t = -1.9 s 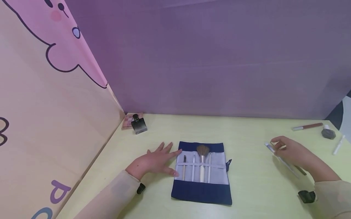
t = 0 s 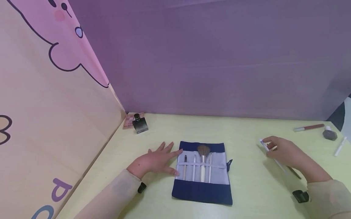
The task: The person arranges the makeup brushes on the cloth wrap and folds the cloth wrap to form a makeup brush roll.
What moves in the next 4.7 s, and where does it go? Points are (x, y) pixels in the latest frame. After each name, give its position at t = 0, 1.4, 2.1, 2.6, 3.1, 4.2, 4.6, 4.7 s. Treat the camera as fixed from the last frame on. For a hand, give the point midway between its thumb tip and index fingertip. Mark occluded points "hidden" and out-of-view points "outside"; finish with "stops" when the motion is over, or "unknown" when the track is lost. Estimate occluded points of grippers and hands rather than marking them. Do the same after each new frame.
slim white makeup brush: (275, 156) (228, 131) (220, 141) (218, 146) (216, 152) (215, 169) stops
right hand: (257, 145) (223, 123) (215, 131) (213, 135) (209, 139) (210, 154) (211, 150) (212, 146)

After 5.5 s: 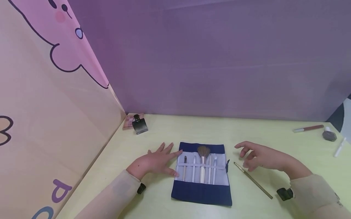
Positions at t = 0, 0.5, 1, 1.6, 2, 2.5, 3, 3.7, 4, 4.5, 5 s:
slim gold makeup brush: (253, 180) (253, 180) (255, 176) (256, 174) (252, 166) (236, 141) (224, 140) (221, 148) (221, 151) (221, 161) (221, 170)
right hand: (232, 155) (237, 167) (239, 167) (238, 166) (235, 156) (227, 132) (218, 129) (214, 136) (214, 140) (212, 149) (213, 156)

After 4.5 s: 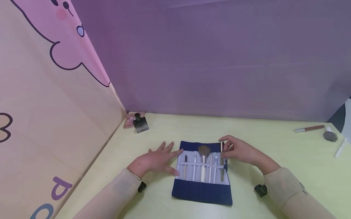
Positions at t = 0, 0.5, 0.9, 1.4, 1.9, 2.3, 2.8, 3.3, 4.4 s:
slim white makeup brush: (215, 170) (215, 170) (215, 170) (215, 170) (215, 170) (215, 170) (217, 169) hidden (217, 151)
slim gold makeup brush: (222, 161) (222, 170) (221, 171) (221, 171) (221, 171) (221, 171) (223, 169) hidden (220, 148)
navy cloth brush wrap: (202, 173) (202, 173) (202, 173) (202, 173) (202, 173) (203, 173) (206, 172) (209, 170) (213, 159)
right hand: (213, 148) (214, 156) (214, 157) (215, 147) (215, 148) (215, 149) (216, 148) (206, 161) (210, 180)

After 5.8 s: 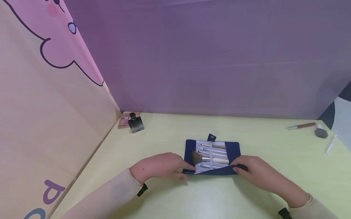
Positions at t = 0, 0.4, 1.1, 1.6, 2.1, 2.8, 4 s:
navy cloth brush wrap: (212, 158) (213, 157) (213, 157) (213, 157) (213, 156) (213, 156) (212, 171)
left hand: (186, 174) (186, 160) (186, 150) (189, 152) (195, 165) stops
right hand: (225, 168) (226, 162) (226, 161) (224, 157) (223, 158) (222, 165) (221, 169)

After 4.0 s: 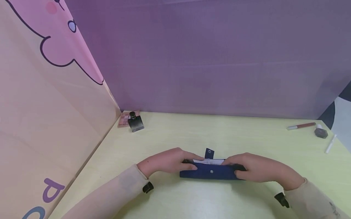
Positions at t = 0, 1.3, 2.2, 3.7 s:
left hand: (194, 164) (193, 155) (199, 167) unknown
right hand: (221, 168) (210, 159) (208, 169) unknown

